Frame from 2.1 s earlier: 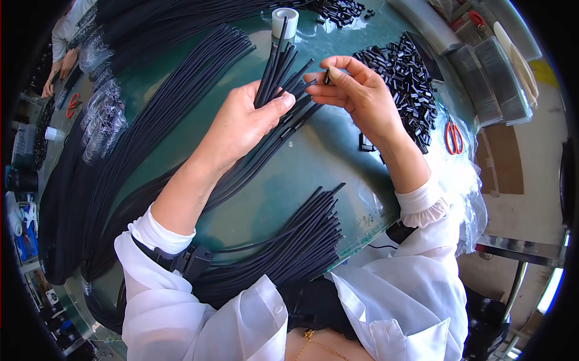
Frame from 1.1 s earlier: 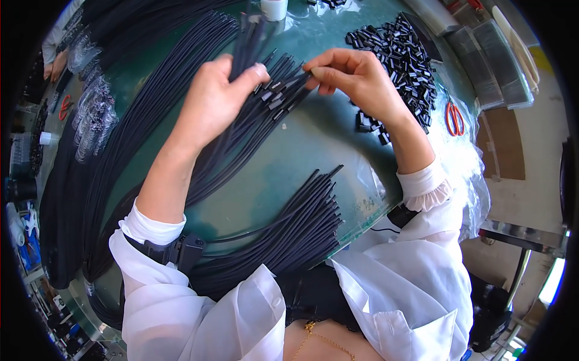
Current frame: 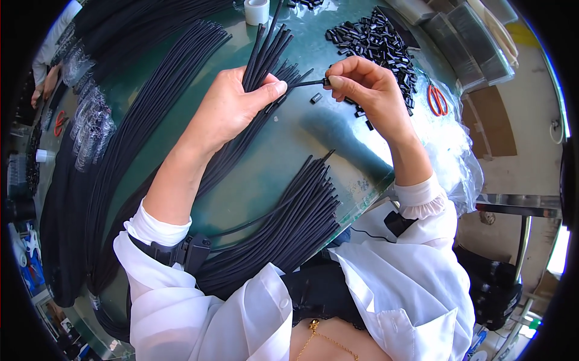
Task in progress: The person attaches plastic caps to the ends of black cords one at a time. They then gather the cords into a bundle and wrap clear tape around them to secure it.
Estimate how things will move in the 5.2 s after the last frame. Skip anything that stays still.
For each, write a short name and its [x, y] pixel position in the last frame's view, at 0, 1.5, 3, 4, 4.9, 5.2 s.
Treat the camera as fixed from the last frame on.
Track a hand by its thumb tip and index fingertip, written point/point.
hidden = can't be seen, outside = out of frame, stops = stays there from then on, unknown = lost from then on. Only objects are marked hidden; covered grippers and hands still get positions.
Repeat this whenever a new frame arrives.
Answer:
small black plastic cap: hidden hidden hidden hidden [310, 66] [284, 73]
left hand: [285, 86]/[278, 94] [283, 76]/[285, 85] [274, 70]/[270, 76] [259, 57]/[269, 70] [280, 76]/[277, 86] [278, 77]/[281, 92]
right hand: [332, 81]/[328, 77] [324, 52]/[318, 50] [320, 49]/[313, 49] [345, 40]/[340, 36] [315, 65]/[307, 62] [287, 70]/[288, 68]

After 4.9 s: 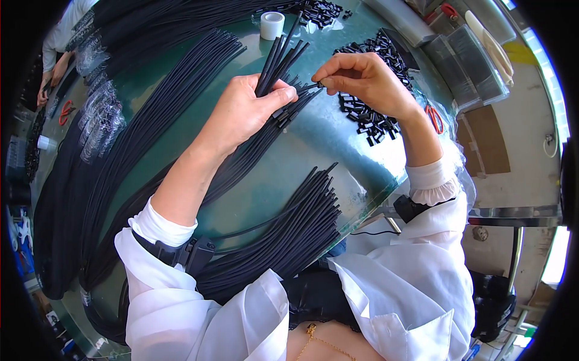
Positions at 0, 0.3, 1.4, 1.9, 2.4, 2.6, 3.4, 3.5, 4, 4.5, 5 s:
bundle of black cords: [253, 119] [257, 118] [248, 117] [249, 115] [243, 119] [246, 118] [252, 120] [253, 122] [243, 121] [242, 121] [252, 124]
small black plastic cap: [320, 84] [297, 88] hidden hidden hidden hidden hidden hidden hidden hidden hidden
small black plastic cap: hidden hidden [328, 55] [325, 72] hidden hidden hidden hidden hidden hidden hidden
small black plastic cap: hidden hidden hidden hidden hidden [329, 54] [323, 69] [318, 82] hidden hidden hidden
left hand: [294, 91]/[290, 100] [292, 91]/[293, 105] [282, 73]/[283, 84] [288, 81]/[283, 92] [278, 69]/[281, 85] [277, 67]/[283, 80] [290, 84]/[290, 96] [295, 89]/[294, 100] [269, 61]/[277, 81] [269, 63]/[274, 74] [283, 75]/[282, 85]
right hand: [326, 83]/[317, 80] [301, 86]/[301, 83] [330, 55]/[323, 53] [329, 68]/[321, 66] [335, 67]/[331, 68] [332, 54]/[339, 51] [327, 69]/[323, 66] [318, 83]/[318, 79] [326, 72]/[330, 72] [313, 44]/[313, 41] [308, 67]/[305, 67]

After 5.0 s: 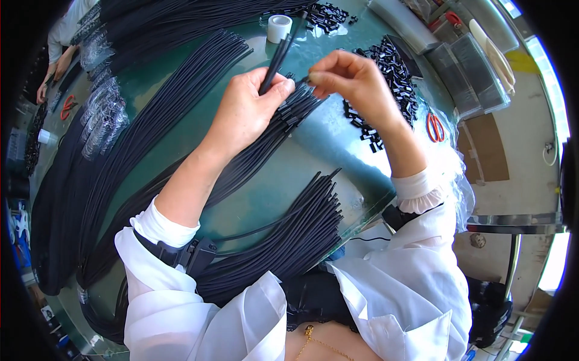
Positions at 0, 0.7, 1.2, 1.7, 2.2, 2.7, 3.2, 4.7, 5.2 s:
bundle of black cords: [258, 128] [254, 129] [251, 132] [256, 132] [254, 134] [256, 138] [255, 142] [253, 145] [253, 148]
small black plastic cap: hidden [339, 49] [329, 31] [341, 43] [304, 96] hidden hidden hidden hidden
left hand: [290, 80]/[288, 90] [281, 69]/[289, 81] [283, 70]/[289, 76] [287, 76]/[289, 84] [284, 70]/[289, 85] [284, 74]/[288, 83] [289, 79]/[290, 88] [285, 77]/[285, 87] [293, 86]/[288, 97]
right hand: [315, 73]/[312, 73] [342, 52]/[338, 45] [340, 29]/[331, 25] [348, 40]/[341, 35] [350, 66]/[342, 65] [349, 57]/[350, 53] [327, 46]/[322, 43] [342, 50]/[341, 49] [336, 52]/[328, 53]

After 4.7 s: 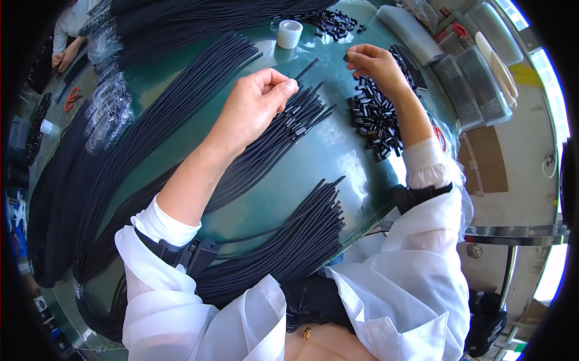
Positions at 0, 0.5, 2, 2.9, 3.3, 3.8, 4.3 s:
bundle of black cords: [261, 149] [260, 152] [225, 167] stops
left hand: [296, 83]/[295, 93] [303, 92]/[297, 102] [229, 184]/[216, 144] [231, 182]/[217, 142] [231, 182]/[218, 142] [229, 182]/[215, 143] [226, 182]/[215, 145]
right hand: [351, 58]/[350, 57] [347, 61]/[339, 61] [287, 100]/[273, 88] [261, 84]/[260, 80] [285, 91]/[283, 93] [307, 131]/[288, 110] [306, 123]/[263, 95]

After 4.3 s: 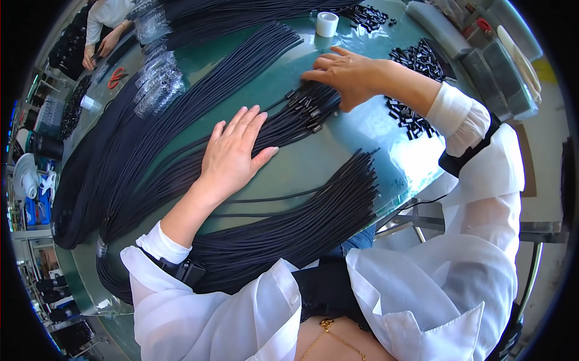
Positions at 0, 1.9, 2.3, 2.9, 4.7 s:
bundle of black cords: [270, 132] [73, 144] [24, 192] hidden [38, 123]
left hand: [270, 149]/[262, 114] [44, 263]/[40, 248] unknown

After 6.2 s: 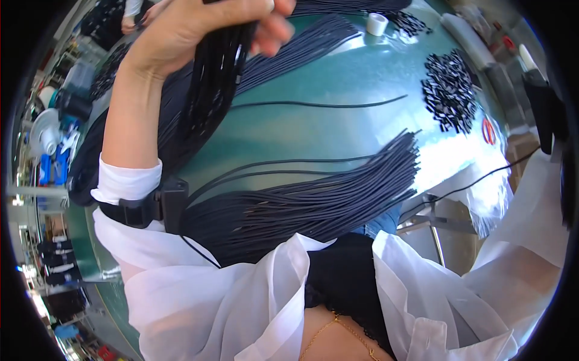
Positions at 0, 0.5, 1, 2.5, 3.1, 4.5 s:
bundle of black cords: [215, 77] [255, 55] [265, 44] [272, 63] [202, 55] [174, 84]
left hand: [247, 13]/[266, 16] [229, 125]/[225, 121] [251, 25]/[259, 39] [286, 24]/[290, 45] [253, 1]/[257, 23] [150, 169]/[145, 147]

